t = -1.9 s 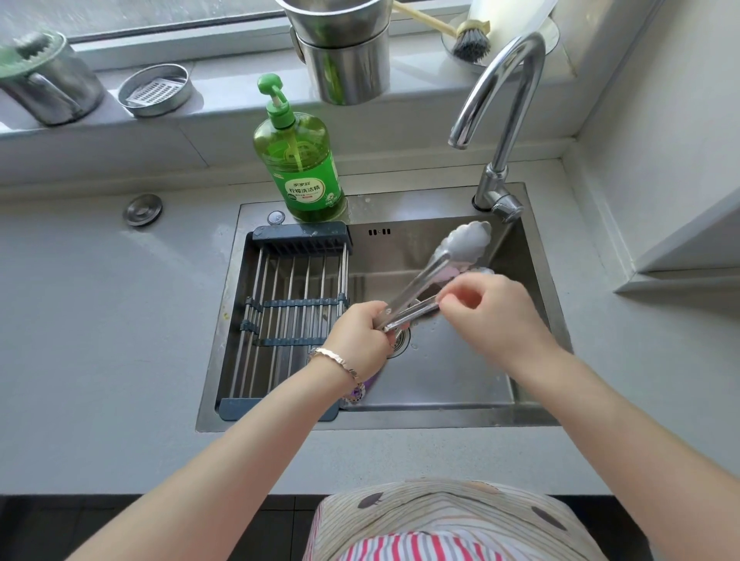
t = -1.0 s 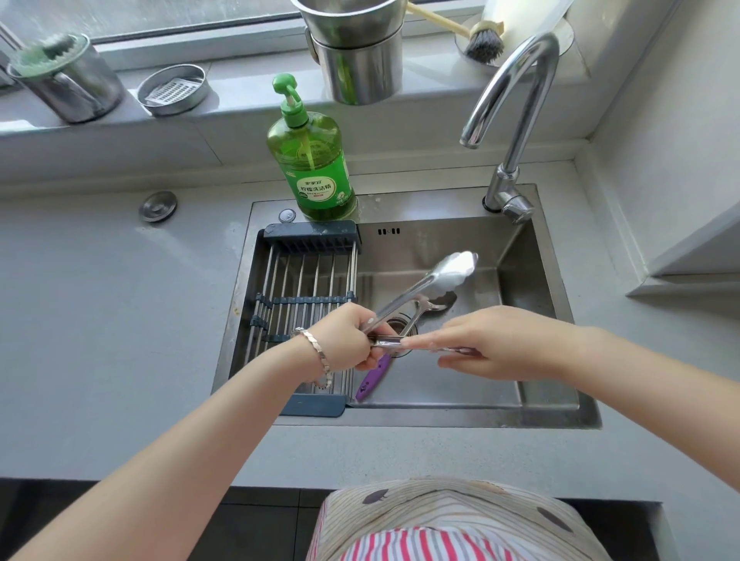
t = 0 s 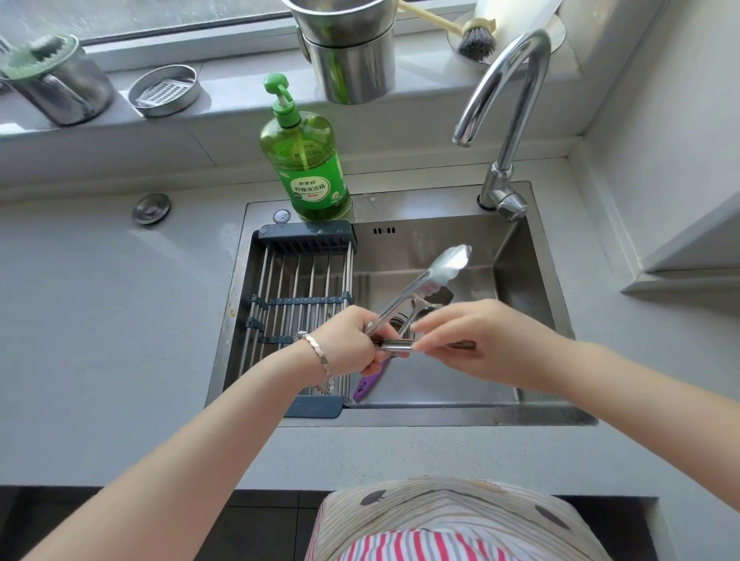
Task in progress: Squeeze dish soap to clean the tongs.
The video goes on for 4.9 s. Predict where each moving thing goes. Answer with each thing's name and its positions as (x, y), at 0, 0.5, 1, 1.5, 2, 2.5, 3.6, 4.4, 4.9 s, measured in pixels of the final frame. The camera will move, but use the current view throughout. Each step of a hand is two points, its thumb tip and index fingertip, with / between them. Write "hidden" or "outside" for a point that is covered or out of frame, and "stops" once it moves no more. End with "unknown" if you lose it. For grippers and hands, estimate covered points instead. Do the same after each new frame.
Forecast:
metal tongs: (405, 307) (378, 306) (278, 221) (292, 199) (290, 187) (292, 186) (393, 212) (399, 261) (392, 262)
left hand: (374, 352)/(401, 360) (359, 355)/(398, 332) (296, 231)/(300, 246) (295, 210)/(297, 216) (294, 204)/(293, 203) (297, 206)/(295, 208) (393, 294)/(381, 277) (415, 285)/(389, 298) (407, 301)/(394, 295)
right hand: (420, 345)/(401, 343) (447, 317)/(442, 314) (381, 209)/(394, 231) (266, 85)/(272, 109) (271, 91)/(269, 98) (300, 103)/(283, 126) (364, 285)/(369, 226) (384, 303)/(392, 242) (382, 306)/(389, 242)

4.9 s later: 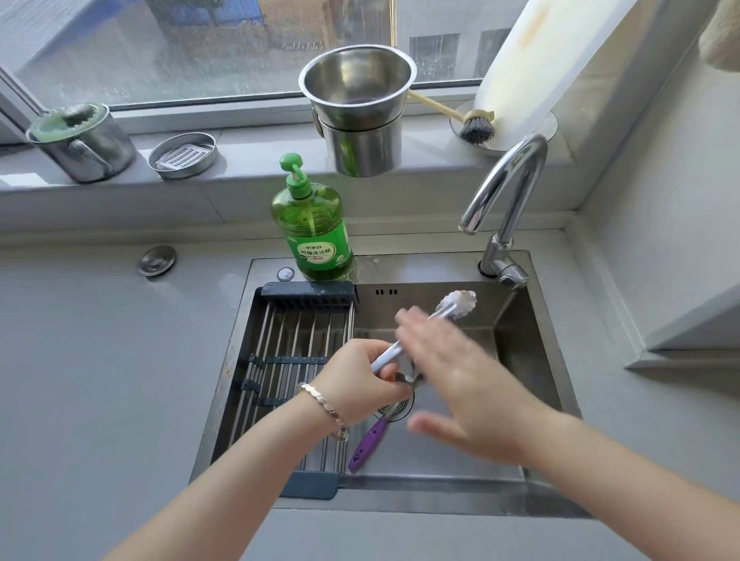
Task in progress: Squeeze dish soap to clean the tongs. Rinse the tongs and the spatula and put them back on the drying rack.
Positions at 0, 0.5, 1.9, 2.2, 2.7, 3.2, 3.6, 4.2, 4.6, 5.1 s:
metal tongs: (399, 348) (401, 342) (414, 342) (407, 344) (406, 345) (399, 345) (395, 334) (432, 283) (440, 281) (443, 281)
chrome faucet lever: (511, 295) (511, 295) (511, 295) (511, 295) (511, 295) (511, 295) (511, 295) (511, 280) stops
left hand: (413, 387)/(400, 382) (413, 382)/(395, 380) (393, 367)/(380, 390) (390, 369)/(377, 391) (398, 380)/(384, 401) (400, 418)/(397, 413) (403, 363)/(402, 368) (431, 302)/(434, 310) (442, 292)/(433, 305) (445, 292)/(438, 306)
right hand: (390, 403)/(396, 325) (417, 342)/(420, 291) (445, 393)/(449, 353) (448, 375)/(458, 342) (451, 354)/(468, 332) (389, 436)/(392, 383) (510, 324)/(504, 351) (497, 277)/(497, 294) (509, 281)/(502, 299) (508, 284)/(501, 304)

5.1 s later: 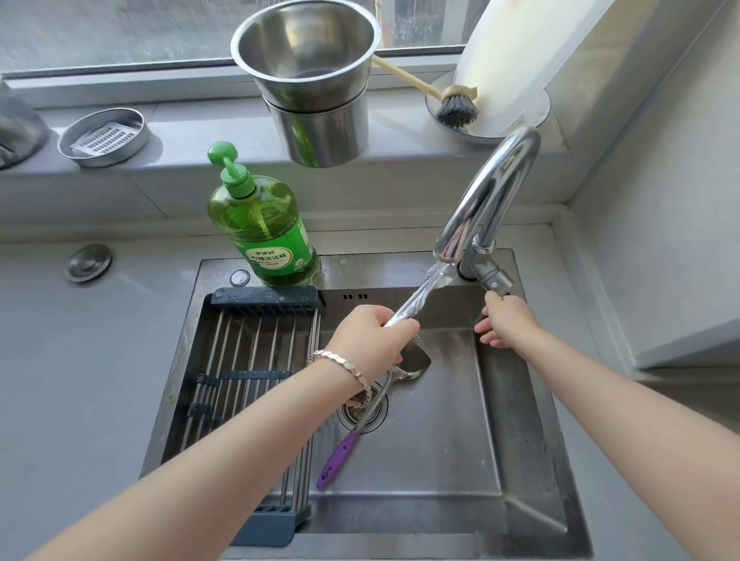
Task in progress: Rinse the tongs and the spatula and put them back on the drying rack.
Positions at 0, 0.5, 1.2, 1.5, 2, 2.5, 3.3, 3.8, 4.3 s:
metal tongs: (409, 308) (423, 312) (384, 361) (387, 361) (410, 333) (443, 296) (365, 363) (367, 330) (403, 310)
left hand: (411, 320)/(403, 339) (410, 299)/(410, 355) (384, 379)/(380, 417) (385, 384)/(379, 427) (409, 346)/(419, 354) (434, 297)/(426, 331) (355, 346)/(362, 369) (362, 363)/(343, 355) (411, 334)/(403, 349)
right hand: (489, 295)/(480, 316) (417, 295)/(407, 304) (396, 313)/(386, 315) (408, 288)/(394, 310) (421, 294)/(410, 305) (453, 273)/(449, 278) (406, 300)/(395, 319) (404, 319)/(398, 325) (440, 298)/(430, 302)

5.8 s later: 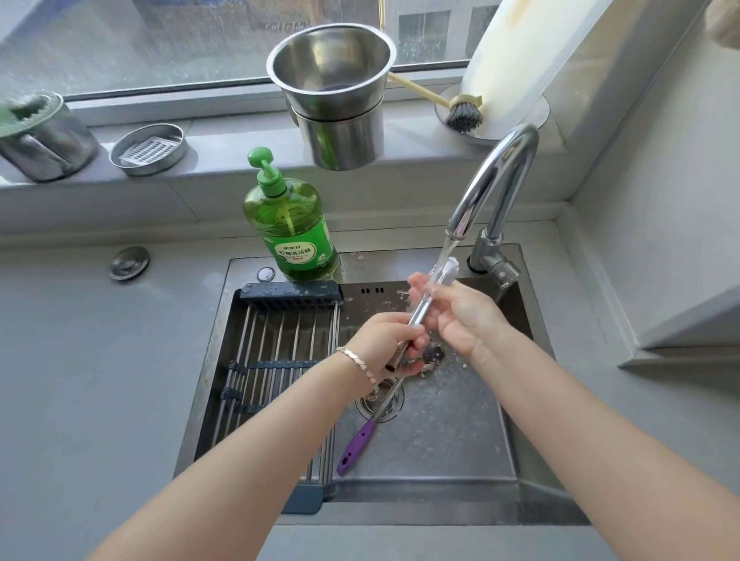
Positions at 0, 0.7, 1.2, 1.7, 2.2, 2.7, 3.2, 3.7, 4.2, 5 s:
metal tongs: (420, 312) (417, 323) (384, 318) (430, 295) (367, 307) (362, 309) (350, 319) (344, 370) (339, 378) hidden
metal spatula with purple handle: (388, 399) (388, 399) (388, 399) (388, 399) (388, 399) (388, 399) (388, 399) (385, 396) (396, 388) (430, 337)
left hand: (426, 327)/(437, 328) (420, 327)/(382, 284) (385, 348)/(369, 332) (436, 308)/(419, 308) (373, 318)/(378, 333) (364, 323)/(369, 338) (354, 335)/(356, 344) (351, 373)/(345, 361) (343, 377)/(353, 365) (419, 312)/(410, 310)
right hand: (421, 284)/(419, 279) (469, 253)/(457, 267) (439, 264)/(412, 274) (500, 267)/(472, 266) (490, 273)/(486, 310) (490, 274)/(482, 293) (478, 277)/(469, 313) (376, 414)/(383, 417) (391, 394)/(386, 388) (443, 345)/(427, 329)

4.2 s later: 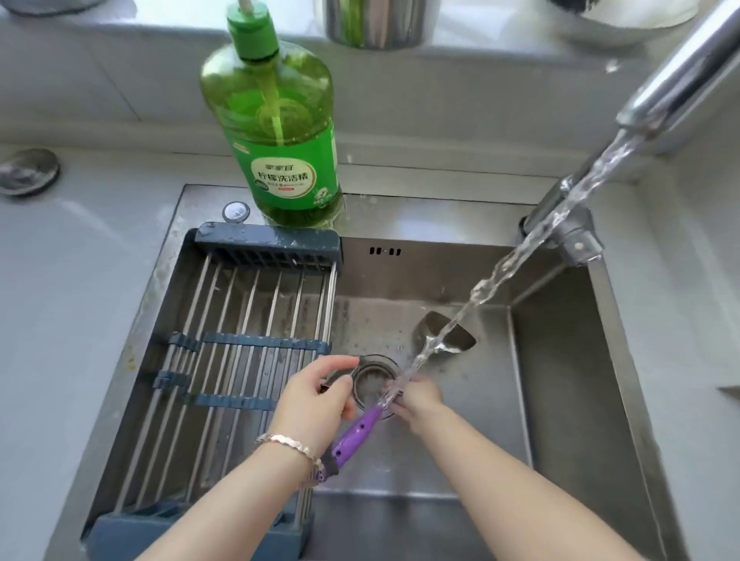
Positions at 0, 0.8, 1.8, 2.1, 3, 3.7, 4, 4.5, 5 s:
metal tongs: (338, 375) hidden hidden hidden (282, 467) (8, 559) (8, 548) (91, 472) (29, 534)
metal spatula with purple handle: (404, 382) (508, 332) (461, 314) (423, 325) (411, 333) (376, 382) (378, 382) (385, 393) (376, 375)
left hand: (344, 373)/(360, 357) (518, 289)/(493, 284) (425, 340)/(372, 354) (384, 357)/(327, 377) (357, 374)/(306, 399) (329, 396)/(269, 450) (311, 397)/(284, 437) (303, 417)/(303, 408) (305, 404)/(285, 402)
right hand: (395, 388)/(390, 381) (506, 342)/(484, 314) (423, 319)/(431, 307) (438, 307)/(438, 301) (452, 294)/(454, 295) (448, 283)/(453, 274) (451, 267)/(461, 277) (483, 352)/(482, 344) (426, 398)/(435, 296)

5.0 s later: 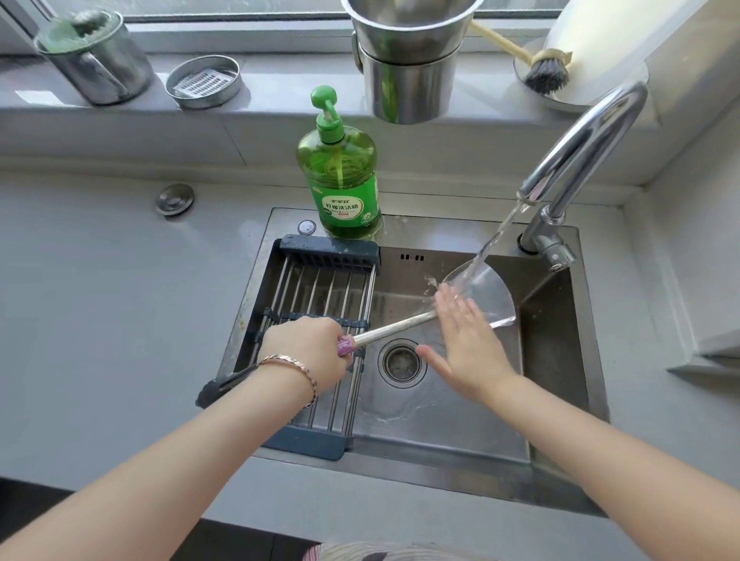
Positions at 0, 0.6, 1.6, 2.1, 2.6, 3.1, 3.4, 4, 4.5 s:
metal tongs: (229, 383) (258, 387) (389, 273) (361, 318) (456, 243) (498, 232) (448, 229) (491, 245) (435, 242)
metal spatula with purple handle: (393, 330) (410, 330) (527, 278) (503, 316) (459, 320) (466, 298) (439, 297) (479, 309) (440, 315)
left hand: (353, 341)/(341, 342) (370, 341)/(354, 348) (444, 310)/(444, 298) (451, 311)/(445, 294) (489, 270)/(474, 283) (508, 249)/(492, 264) (454, 264)/(469, 248) (514, 287)/(526, 277) (466, 274)/(466, 272)
right hand: (419, 340)/(436, 288) (473, 295)/(537, 279) (542, 258)/(519, 263) (521, 307)/(518, 317) (451, 315)/(450, 309) (496, 334)/(497, 328) (507, 336)/(505, 330) (552, 284)/(549, 274) (499, 276)/(505, 277)

